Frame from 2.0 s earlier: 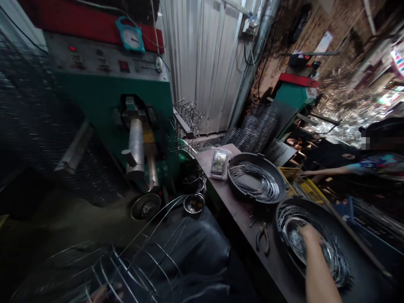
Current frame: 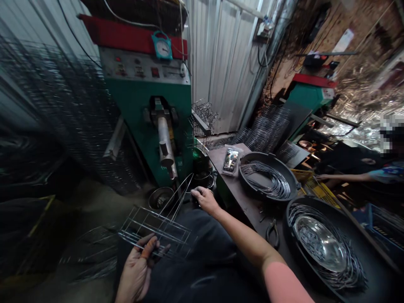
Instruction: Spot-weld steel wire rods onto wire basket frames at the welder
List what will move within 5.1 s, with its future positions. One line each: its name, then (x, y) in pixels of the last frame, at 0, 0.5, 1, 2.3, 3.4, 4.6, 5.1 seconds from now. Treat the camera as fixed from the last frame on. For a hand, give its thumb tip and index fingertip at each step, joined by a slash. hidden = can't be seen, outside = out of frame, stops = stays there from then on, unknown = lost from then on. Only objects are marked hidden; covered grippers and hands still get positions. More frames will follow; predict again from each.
wire basket frame with hoop: (158, 227) (161, 222) (159, 225) (164, 229) (157, 214) (152, 216) (152, 216)
small metal tab: (194, 193) (188, 186) (183, 186) (185, 192) (176, 179) hidden hidden
left hand: (156, 241)/(153, 238) (157, 232)/(157, 230) (154, 236)/(155, 236) (179, 203)/(173, 201) (173, 185)/(167, 188) (156, 256)/(162, 239) (166, 239)/(170, 230)
right hand: (191, 191)/(193, 197) (186, 184)/(187, 191) (182, 184)/(182, 191) (184, 191)/(183, 197) (177, 177)/(176, 183) (279, 205)/(280, 204) (304, 238)/(304, 239)

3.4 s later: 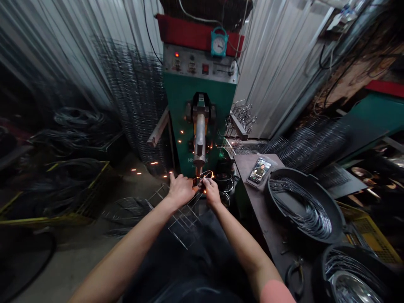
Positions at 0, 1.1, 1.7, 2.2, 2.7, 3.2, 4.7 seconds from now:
wire basket frame with hoop: (179, 210) (174, 210) (173, 208) (172, 212) (161, 240) (165, 238) (176, 222)
small metal tab: hidden hidden hidden hidden hidden (351, 286) (207, 192)
left hand: (198, 186)/(192, 186) (169, 250)/(178, 238) (180, 236)/(185, 228) (172, 241)/(184, 238) (156, 280)/(172, 282) (151, 254)/(145, 241) (163, 219)/(160, 215)
right hand: (204, 179)/(202, 184) (318, 250)/(318, 248) outside outside outside (357, 285)/(343, 278) (206, 190)/(205, 196)

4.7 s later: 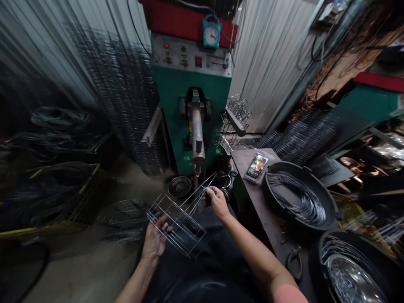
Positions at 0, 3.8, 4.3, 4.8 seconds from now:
right hand: (207, 188)/(206, 194) (226, 212)/(224, 213) (223, 213)/(221, 211) (229, 243)/(213, 242)

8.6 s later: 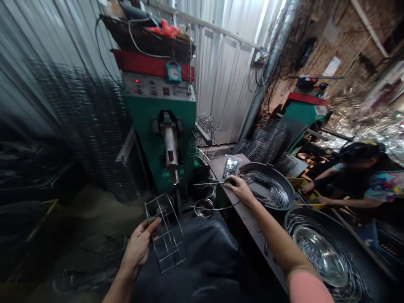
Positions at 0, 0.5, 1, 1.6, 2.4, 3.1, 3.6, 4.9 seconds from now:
half-round wire basket frame: (165, 233) (166, 213) (166, 205) (167, 204) (166, 202) (166, 198) (167, 198) (173, 218)
U-shaped steel wire rod: (218, 192) (196, 194) (191, 192) (189, 189) (189, 187) (187, 182) (184, 184) (197, 188)
left hand: (160, 222)/(158, 219) (164, 203)/(160, 202) (164, 196)/(160, 197) (165, 193)/(163, 195) (165, 189)/(163, 192) (164, 187)/(162, 189) (164, 187)/(162, 189) (155, 213)/(154, 204)
right hand: (224, 184)/(224, 183) (206, 185)/(204, 185) (200, 183)/(199, 184) (198, 181)/(197, 182) (198, 178)/(197, 178) (191, 184)/(189, 184) (186, 184)/(185, 185) (188, 215)/(184, 219)

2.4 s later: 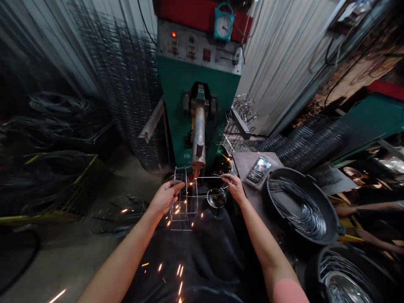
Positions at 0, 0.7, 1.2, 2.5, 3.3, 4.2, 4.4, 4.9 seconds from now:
half-round wire basket frame: (184, 199) (185, 194) (186, 194) (190, 223) (191, 251) (177, 227) (179, 220) (181, 201)
U-shaped steel wire rod: (211, 185) (211, 181) (207, 181) (222, 193) (225, 278) (207, 223) (204, 214) (204, 190)
left hand: (186, 185)/(183, 185) (186, 182)/(182, 182) (186, 182)/(182, 181) (171, 212)/(172, 197) (171, 290)/(169, 279) (173, 223)/(167, 212) (178, 212)/(174, 202) (180, 194)/(176, 182)
right hand: (224, 178)/(222, 177) (215, 184)/(213, 183) (209, 183)/(207, 183) (207, 229)/(200, 229) unknown

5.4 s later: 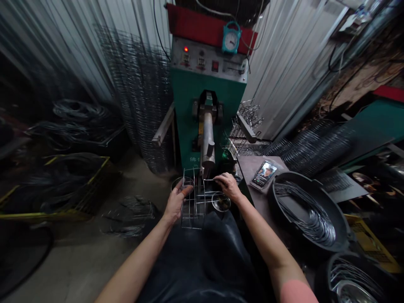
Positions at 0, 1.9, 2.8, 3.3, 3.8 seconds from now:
half-round wire basket frame: (193, 199) (195, 194) (200, 251) (193, 299) (184, 294)
U-shaped steel wire rod: (211, 187) (214, 185) (207, 225) (208, 187) (197, 198)
left hand: (191, 186)/(186, 179) (192, 177)/(187, 173) (172, 217)/(166, 189) (202, 195)/(199, 183) (187, 203)/(186, 195)
right hand: (215, 181)/(212, 180) (213, 177)/(217, 179) (209, 214)/(206, 204) (223, 185)/(219, 182) (209, 198)/(205, 194)

